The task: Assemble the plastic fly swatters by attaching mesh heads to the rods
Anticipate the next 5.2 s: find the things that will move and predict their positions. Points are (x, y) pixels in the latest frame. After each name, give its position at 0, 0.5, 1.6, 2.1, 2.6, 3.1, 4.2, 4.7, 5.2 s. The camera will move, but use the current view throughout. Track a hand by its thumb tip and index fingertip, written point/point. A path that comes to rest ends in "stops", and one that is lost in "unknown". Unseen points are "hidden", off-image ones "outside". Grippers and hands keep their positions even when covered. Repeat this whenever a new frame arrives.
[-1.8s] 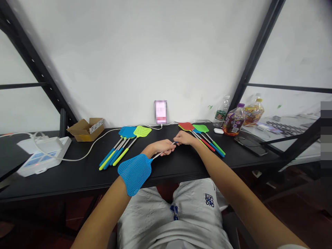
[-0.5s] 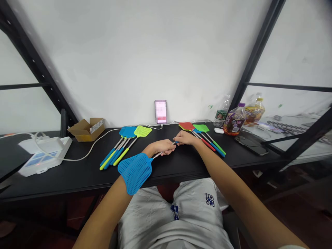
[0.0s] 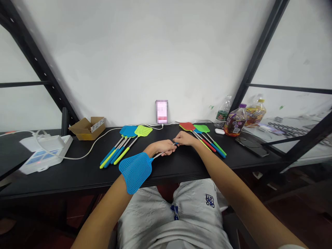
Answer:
blue fly swatter: (145, 164) (144, 164) (156, 127) (160, 124) (164, 126) (165, 127) (183, 120) (190, 125) (191, 127)
left hand: (179, 149)/(173, 152) (180, 150)/(173, 154) (156, 122)/(164, 128) (149, 119)/(148, 122) (156, 124)/(153, 124) (157, 125)/(155, 125) (154, 128)/(154, 129) (153, 133)/(155, 130) (153, 133)/(155, 131)
right hand: (174, 141)/(178, 146) (174, 143)/(176, 148) (179, 128)/(184, 136) (187, 128)/(188, 134) (185, 129)/(187, 136) (185, 129)/(187, 136) (191, 127)/(193, 128) (197, 132)/(200, 131) (194, 132)/(199, 132)

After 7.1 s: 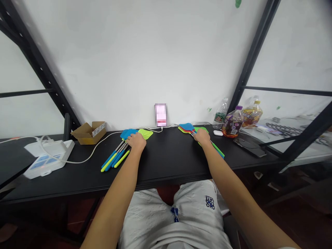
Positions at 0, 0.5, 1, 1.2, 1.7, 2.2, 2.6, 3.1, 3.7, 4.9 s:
lime mesh swatter head: (146, 133) (146, 134) (149, 135) (149, 135) (161, 135) (178, 140) stops
metal rod with lime handle: (126, 155) (126, 155) (126, 156) (128, 158) (146, 152) (147, 149) stops
left hand: (141, 139)/(137, 136) (141, 140)/(136, 136) (144, 143)/(141, 140) (148, 142)/(145, 140) (155, 145)/(154, 145) (166, 144)/(167, 146) (169, 143)/(170, 145) stops
right hand: (195, 136)/(197, 134) (196, 131)/(196, 131) (194, 130)/(192, 132) (193, 131)/(190, 133) (191, 133)/(188, 135) (188, 129)/(185, 132) (182, 130)/(182, 134) stops

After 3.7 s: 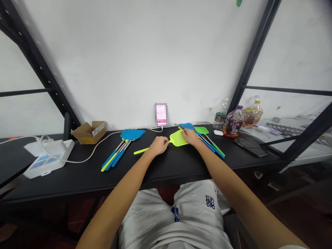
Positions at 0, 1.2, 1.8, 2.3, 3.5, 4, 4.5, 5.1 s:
metal rod with lime handle: (149, 149) (148, 148) (147, 148) (147, 148) (169, 138) (175, 135) (177, 130) (176, 133)
left hand: (168, 142)/(170, 144) (168, 142)/(170, 144) (169, 141)/(167, 145) (170, 141)/(167, 145) (170, 139)/(171, 140) (169, 139)/(170, 140) (165, 137)/(167, 139) (160, 140)/(162, 139)
right hand: (182, 131)/(183, 135) (182, 131)/(183, 135) (182, 131)/(183, 134) (184, 130)/(184, 133) (180, 129)/(183, 135) (190, 126)/(190, 131) (193, 125)/(192, 131) (190, 128)/(187, 134)

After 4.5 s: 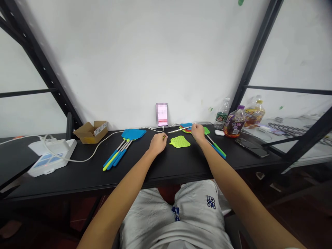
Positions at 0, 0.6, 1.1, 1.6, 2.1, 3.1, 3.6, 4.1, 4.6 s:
lime mesh swatter head: (180, 142) (180, 142) (180, 142) (180, 142) (180, 142) (180, 142) (180, 142) (179, 143) (182, 135)
metal rod with lime handle: (178, 130) (177, 133) (177, 133) (174, 135) (172, 135) (170, 137) (167, 137) (161, 137) (162, 138)
left hand: (166, 137)/(168, 138) (161, 140)/(163, 139) (160, 142)/(161, 141) (162, 141)/(163, 140) (161, 139)/(163, 138) (165, 139)/(168, 139) (166, 138)/(165, 140) (161, 137)/(161, 139) (162, 138)/(163, 140)
right hand: (194, 125)/(193, 131) (191, 128)/(188, 134) (191, 128)/(187, 133) (188, 128)/(187, 134) (188, 128)/(188, 133) (182, 129)/(184, 136) (183, 129)/(185, 136) (175, 143)/(183, 139) (183, 132)/(187, 131)

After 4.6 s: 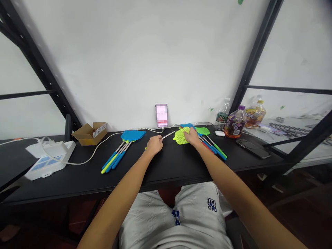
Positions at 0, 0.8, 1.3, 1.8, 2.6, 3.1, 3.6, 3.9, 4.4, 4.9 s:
lime mesh swatter head: (182, 136) (188, 133) (188, 135) (187, 133) (192, 118) (184, 123) (183, 128) stops
metal rod with lime handle: (161, 139) (165, 140) (165, 142) (164, 141) (174, 138) (194, 144) (194, 141) hidden hidden hidden
left hand: (161, 140)/(163, 141) (165, 141)/(166, 142) (165, 142)/(166, 145) (164, 142)/(165, 145) (174, 141)/(175, 140) (169, 139)/(170, 141) (156, 138)/(155, 136) (130, 140)/(125, 136) (132, 141)/(124, 140) (130, 138)/(127, 138)
right hand: (183, 133)/(187, 132) (191, 127)/(195, 130) (190, 127)/(193, 130) (189, 126)/(192, 129) (178, 127)/(179, 135) (185, 131)/(189, 138) (189, 138)/(191, 137) (190, 134)/(192, 133) (188, 132)/(187, 134) (187, 132)/(187, 134)

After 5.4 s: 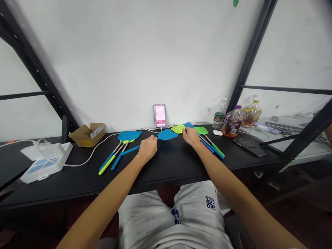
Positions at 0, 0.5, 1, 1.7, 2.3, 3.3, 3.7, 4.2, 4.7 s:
blue mesh swatter head: (167, 135) (172, 140) (171, 139) (171, 141) (174, 141) stops
metal rod with blue handle: (138, 147) (141, 147) (140, 148) (149, 147) (160, 143) (169, 137) (170, 136) (171, 136) (179, 132)
left hand: (155, 141)/(156, 142) (161, 144)/(160, 146) (161, 143)/(158, 146) (169, 143)/(167, 144) (169, 141)/(169, 142) (169, 139)/(169, 141) (170, 139)/(169, 141) (171, 140)/(170, 141) (159, 136)/(157, 141)
right hand: (184, 129)/(185, 133) (176, 134)/(178, 139) (177, 134)/(177, 135) (169, 133)/(172, 142) (173, 130)/(176, 139) (176, 126)/(180, 136) (176, 126)/(182, 134) (176, 125)/(182, 133) (189, 123)/(191, 129)

